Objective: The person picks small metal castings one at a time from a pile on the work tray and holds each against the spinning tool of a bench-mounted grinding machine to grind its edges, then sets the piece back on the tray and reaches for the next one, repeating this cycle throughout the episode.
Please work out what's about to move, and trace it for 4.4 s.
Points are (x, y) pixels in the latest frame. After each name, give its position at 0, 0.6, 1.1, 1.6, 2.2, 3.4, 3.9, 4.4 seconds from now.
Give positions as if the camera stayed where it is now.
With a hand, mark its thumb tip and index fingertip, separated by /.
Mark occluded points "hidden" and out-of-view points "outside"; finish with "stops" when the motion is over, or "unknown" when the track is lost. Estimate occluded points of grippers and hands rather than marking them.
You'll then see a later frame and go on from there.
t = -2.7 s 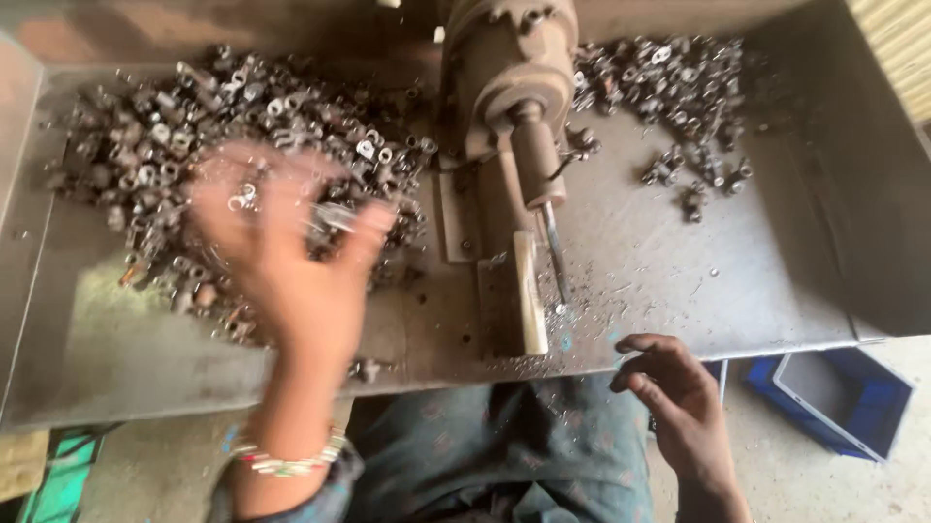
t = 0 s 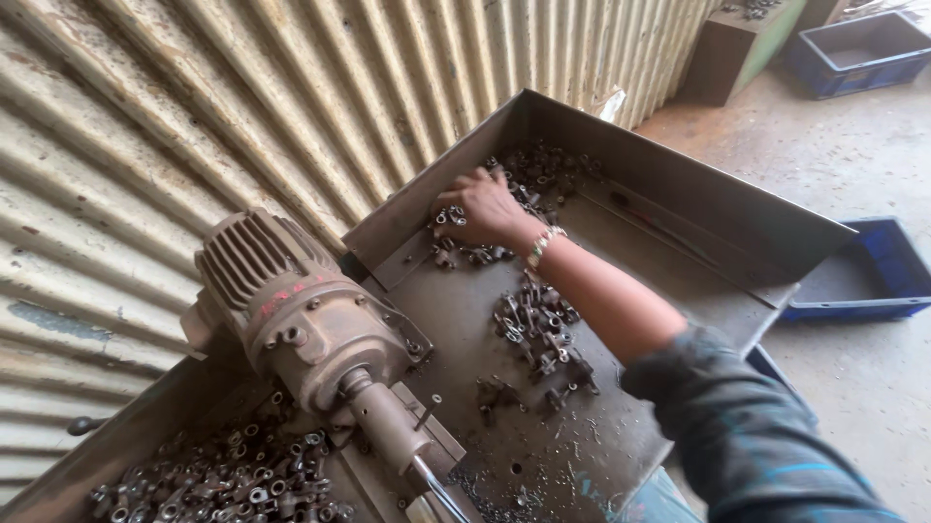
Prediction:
bunch of small metal castings: (468, 240) (494, 265) (534, 323) hidden hidden hidden hidden hidden
small metal casting: hidden hidden hidden hidden (548, 489) outside outside outside
small metal casting: hidden hidden hidden hidden hidden hidden (591, 418) (535, 520)
right hand: (434, 244)/(428, 217) (462, 303)/(451, 257) (516, 366)/(494, 323) (488, 385)/(478, 348) (563, 449)/(563, 449) (590, 481)/(586, 466) (590, 435)/(581, 412) (543, 493)/(544, 482)

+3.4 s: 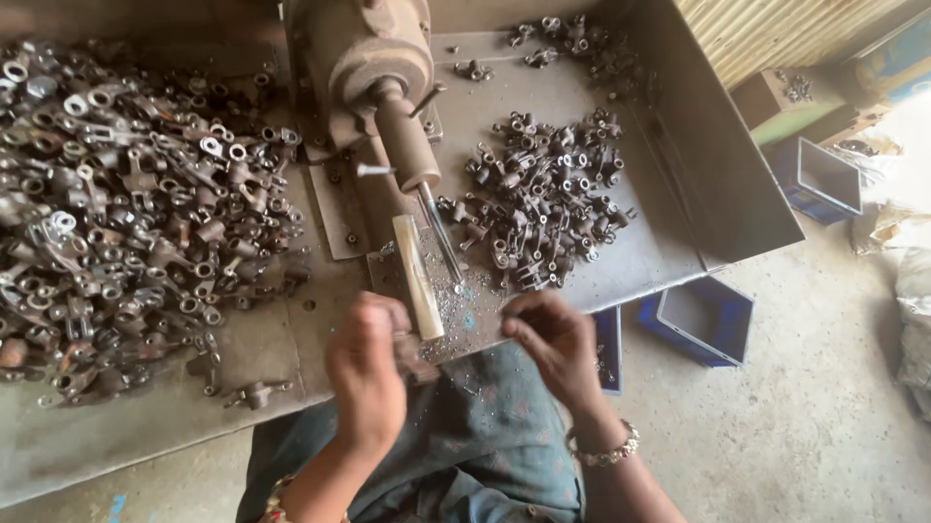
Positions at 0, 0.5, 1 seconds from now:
small metal casting: (412, 360) (380, 327) (395, 328)
small metal casting: hidden (528, 286) (459, 320)
left hand: (376, 305)/(402, 319) (424, 315)/(422, 304) (443, 316)/(427, 301)
right hand: (506, 322)/(507, 313) (519, 297)/(521, 278) (474, 306)/(475, 303)

